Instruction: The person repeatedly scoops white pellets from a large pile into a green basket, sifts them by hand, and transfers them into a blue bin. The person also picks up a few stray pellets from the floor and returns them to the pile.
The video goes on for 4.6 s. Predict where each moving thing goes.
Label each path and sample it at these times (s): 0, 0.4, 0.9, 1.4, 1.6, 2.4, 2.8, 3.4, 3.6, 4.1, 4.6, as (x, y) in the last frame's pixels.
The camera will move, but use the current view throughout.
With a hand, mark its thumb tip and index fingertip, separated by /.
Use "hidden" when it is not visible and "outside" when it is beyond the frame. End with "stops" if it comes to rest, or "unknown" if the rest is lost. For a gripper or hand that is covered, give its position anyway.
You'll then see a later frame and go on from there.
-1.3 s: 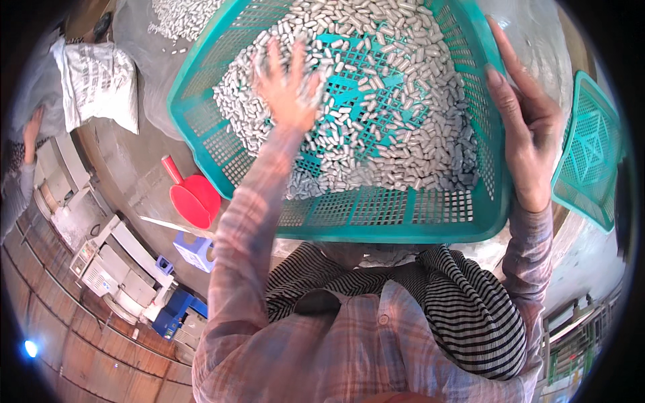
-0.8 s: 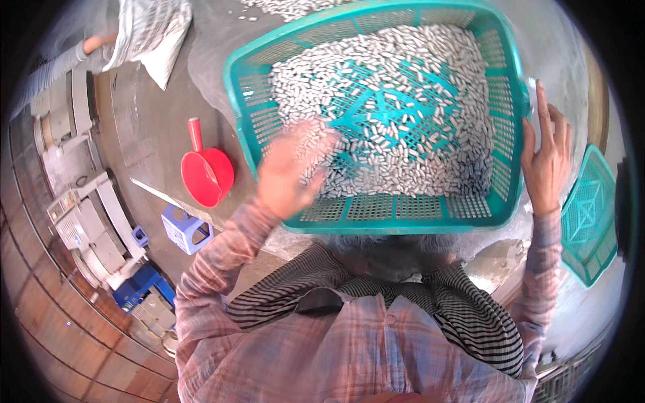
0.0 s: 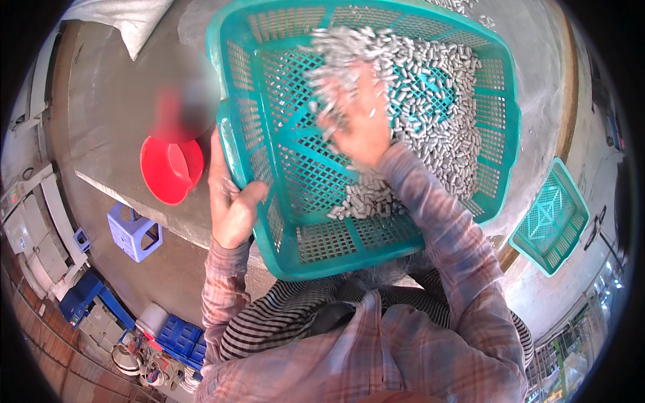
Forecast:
large green plastic basket: (363, 131) (357, 131) (349, 132) (344, 143) (341, 135) (332, 119) (353, 123) (374, 111) (375, 104) (486, 117) (468, 130)
batch of white pellets: (403, 121) (385, 138) (370, 139) (376, 139) (371, 127) (362, 123) (372, 132) (388, 106) (384, 105) (398, 126) (422, 135)
left hand: (262, 190)/(237, 115) (260, 190)/(238, 125) (259, 187)/(236, 124) (257, 212)/(227, 144) (251, 199)/(222, 130) (245, 173)/(225, 108) (244, 145)/(235, 91) (396, 185)/(422, 167) (451, 105)/(462, 77) (328, 73)/(296, 51) (398, 196)/(423, 171)
right hand: (332, 120)/(341, 81) (395, 103)/(406, 67) (417, 137)/(420, 103) (421, 100)/(454, 77) (325, 64)/(352, 36) (318, 189)/(292, 167) (327, 129)/(320, 95) (496, 152)/(503, 137) (487, 153)/(489, 140) (524, 147)/(530, 108) (547, 152)/(549, 127)

